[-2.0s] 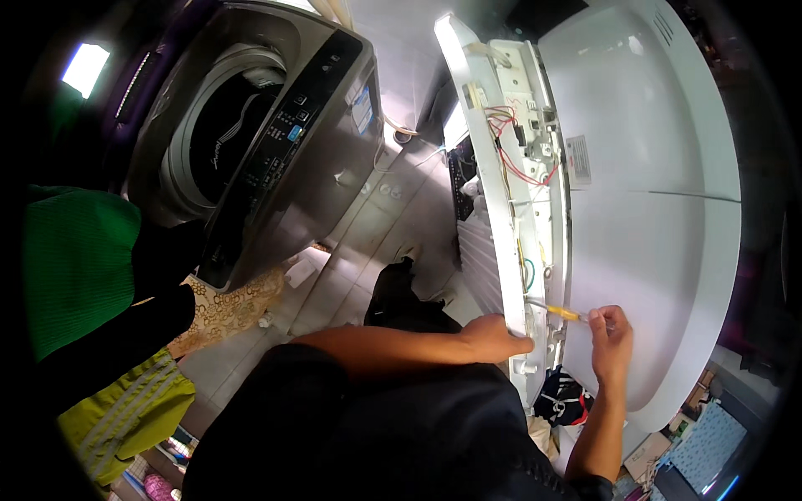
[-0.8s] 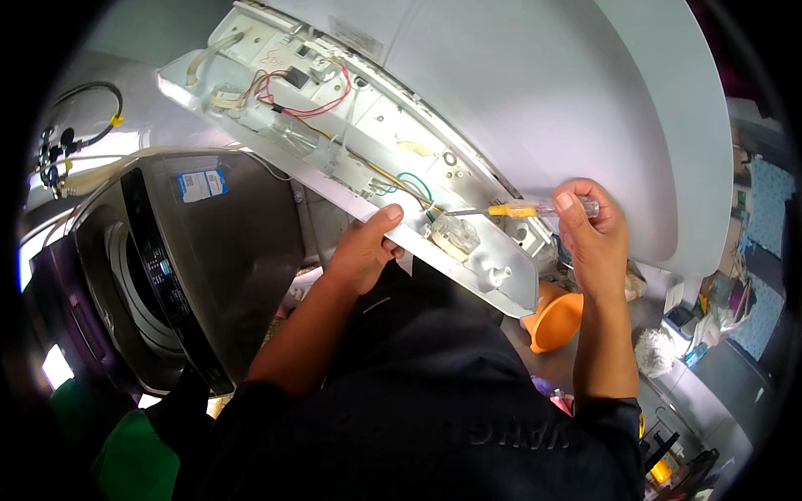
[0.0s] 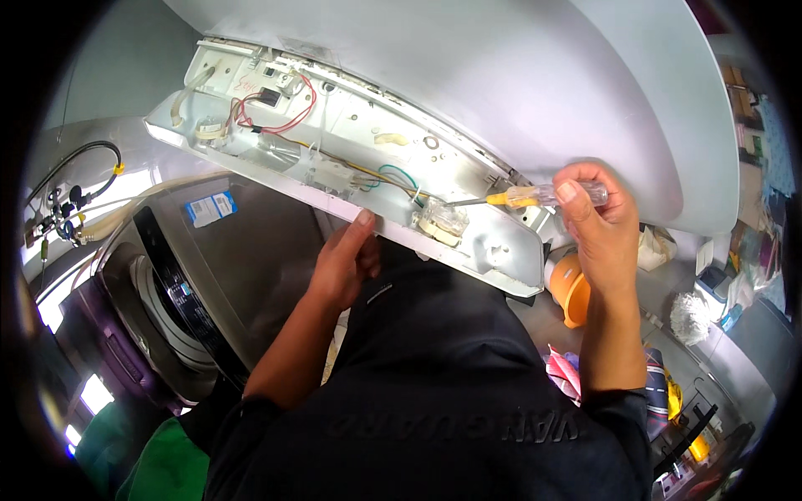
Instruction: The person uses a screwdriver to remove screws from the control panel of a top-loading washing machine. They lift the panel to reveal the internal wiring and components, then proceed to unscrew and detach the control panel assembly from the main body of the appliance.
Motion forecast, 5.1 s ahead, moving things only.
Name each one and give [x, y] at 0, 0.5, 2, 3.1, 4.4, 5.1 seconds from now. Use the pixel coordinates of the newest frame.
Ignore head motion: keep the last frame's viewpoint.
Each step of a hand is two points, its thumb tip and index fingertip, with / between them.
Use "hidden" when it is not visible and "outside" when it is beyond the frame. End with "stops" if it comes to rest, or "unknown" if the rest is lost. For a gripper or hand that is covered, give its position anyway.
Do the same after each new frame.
screwdriver with clear and yellow handle: [519, 197] [549, 222] [541, 226] [505, 184] [503, 193] [509, 163]
white washing machine control panel: [345, 194] [344, 193] [344, 193] [331, 205] [322, 197] [326, 195]
left hand: [362, 214]/[377, 234] [317, 185]/[331, 185] [554, 243]/[557, 176] [500, 133]/[518, 141] [517, 150]/[518, 157] [531, 150]/[514, 153]
right hand: [563, 185]/[559, 183] [597, 216]/[592, 212] [565, 221]/[557, 209] [527, 248]/[504, 240] [512, 250]/[492, 234] [508, 255]/[493, 232]

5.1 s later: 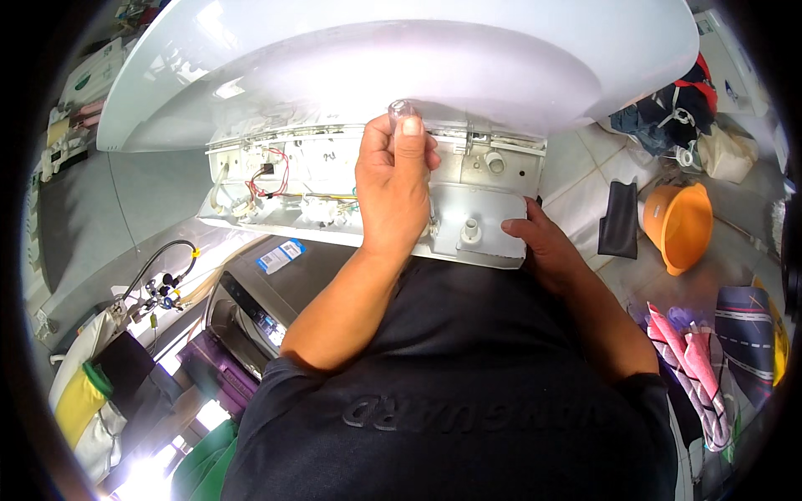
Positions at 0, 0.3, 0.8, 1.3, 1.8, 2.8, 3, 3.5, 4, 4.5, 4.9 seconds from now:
screwdriver with clear and yellow handle: [409, 140] [402, 127] [415, 127] [392, 120] [409, 173] [407, 156] [411, 142] [422, 140] [406, 133] [415, 133] [400, 127]
left hand: [411, 119]/[421, 125] [415, 114]/[424, 119] [409, 117]/[430, 119] [406, 107]/[403, 119] [368, 104]/[412, 112] [377, 100]/[418, 120] [387, 105]/[425, 119] [430, 128]/[429, 126] [424, 116]/[423, 118] [406, 108]/[435, 127] [401, 116]/[425, 134]
right hand: [508, 222]/[500, 199] [508, 225]/[502, 199] [512, 204]/[501, 188] [510, 208]/[498, 188] [507, 211]/[498, 190] [508, 213]/[501, 191] [508, 213]/[501, 191] [506, 216]/[506, 191] [507, 217]/[505, 191] [505, 221]/[499, 197] [505, 224]/[499, 197]

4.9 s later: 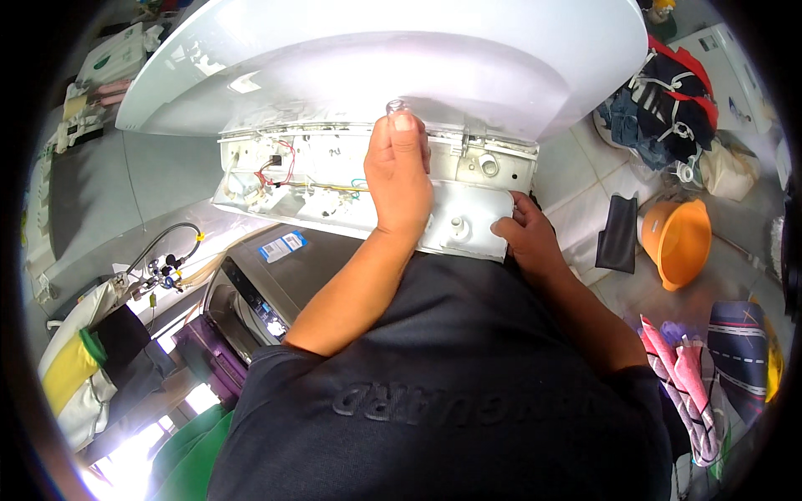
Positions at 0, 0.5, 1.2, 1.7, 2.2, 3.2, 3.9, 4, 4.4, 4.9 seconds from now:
screwdriver with clear and yellow handle: [400, 125] [414, 158] [404, 126] [406, 153] [410, 133] [399, 138] [410, 152] [407, 137] [393, 142] [403, 141]
white washing machine control panel: [358, 210] [347, 211] [358, 210] [350, 210] [357, 210] [352, 212] [354, 207] [351, 211] [342, 212] [344, 208]
left hand: [401, 115]/[423, 133] [392, 104]/[424, 114] [415, 108]/[424, 120] [385, 108]/[420, 105] [401, 120]/[425, 119] [393, 121]/[408, 116] [388, 115]/[415, 107] [393, 122]/[414, 113] [398, 142]/[391, 136] [394, 137]/[408, 134]
right hand: [497, 224]/[494, 199] [496, 222]/[494, 197] [494, 222]/[491, 197] [495, 221]/[492, 195] [497, 221]/[493, 196] [498, 223]/[493, 197] [496, 222]/[492, 195] [494, 223]/[491, 196] [479, 233]/[481, 201] [485, 235]/[482, 198]

